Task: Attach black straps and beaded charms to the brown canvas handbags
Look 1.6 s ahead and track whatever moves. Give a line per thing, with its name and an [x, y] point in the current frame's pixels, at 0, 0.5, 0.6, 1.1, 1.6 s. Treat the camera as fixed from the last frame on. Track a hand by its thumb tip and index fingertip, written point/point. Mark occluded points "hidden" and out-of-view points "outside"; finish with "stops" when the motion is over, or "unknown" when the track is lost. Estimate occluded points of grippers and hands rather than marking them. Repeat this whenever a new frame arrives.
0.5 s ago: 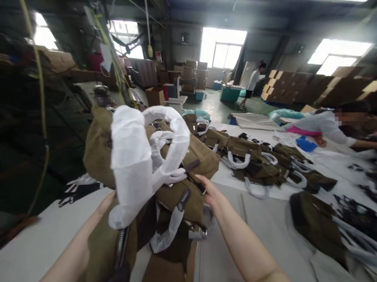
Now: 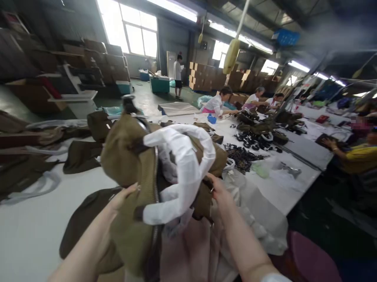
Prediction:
bunch of brown canvas handbags: [162, 184] [221, 195] [208, 199] stops
right hand: [203, 174]/[202, 175] [254, 176]/[254, 172] [251, 158]/[257, 152] [170, 150]/[166, 140] [167, 157]/[164, 149]

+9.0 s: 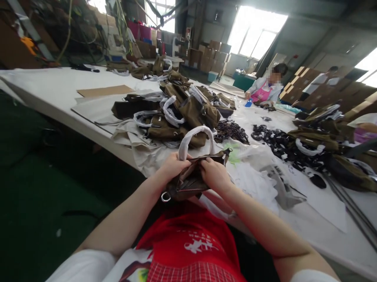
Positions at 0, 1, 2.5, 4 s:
brown zippered handbag with white-wrapped handles: [196, 176] [198, 214] [215, 206] [219, 216]
left hand: [192, 164]/[194, 162] [196, 186]/[200, 188] [210, 189]/[209, 192] [214, 198]/[212, 200]
right hand: [202, 168]/[199, 168] [201, 226]/[200, 225] [247, 159]/[243, 161] [208, 212]/[205, 211]

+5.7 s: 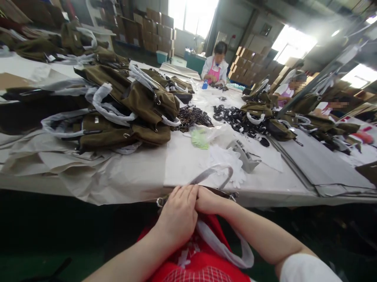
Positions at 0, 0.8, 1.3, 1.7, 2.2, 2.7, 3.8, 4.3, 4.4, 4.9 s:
brown zippered handbag with white-wrapped handles: [197, 205] [208, 200] [223, 201] [215, 197] [213, 201] [212, 202] [212, 201] [208, 201] [209, 202] [208, 199]
strip of clear tape: hidden hidden [232, 145] [224, 144] [214, 149] [212, 152] [223, 146] [209, 154] hidden hidden
left hand: [191, 207]/[200, 189] [203, 183]/[200, 191] [210, 182]/[207, 191] [202, 175]/[200, 180] [203, 177]/[202, 180] [203, 177]/[202, 179] [197, 179]/[196, 183] [196, 179]/[194, 185] [196, 179]/[194, 185] [194, 176]/[192, 184]

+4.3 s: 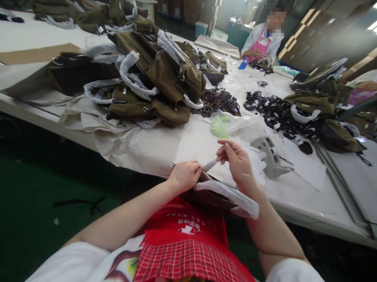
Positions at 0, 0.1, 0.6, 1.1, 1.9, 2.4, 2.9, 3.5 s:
left hand: [203, 169]/[200, 174] [203, 169]/[200, 175] [202, 166]/[199, 172] [198, 165]/[200, 173] [197, 165]/[200, 171] [195, 171]/[201, 161] [192, 159]/[196, 149] [204, 154]/[207, 152]
right hand: [225, 145]/[219, 143] [221, 153]/[217, 145] [226, 159]/[219, 153] [207, 169]/[207, 176] [195, 171]/[195, 179] [197, 174]/[195, 180] [197, 173]/[192, 170] [211, 162]/[208, 169]

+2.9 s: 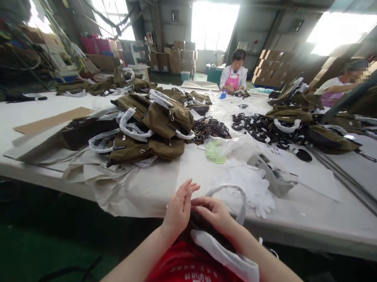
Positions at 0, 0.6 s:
brown zippered handbag with white-wrapped handles: [211, 233] [220, 226]
left hand: [189, 194]/[192, 182] [202, 185]/[204, 182]
right hand: [197, 209]/[192, 205] [210, 193]/[209, 200]

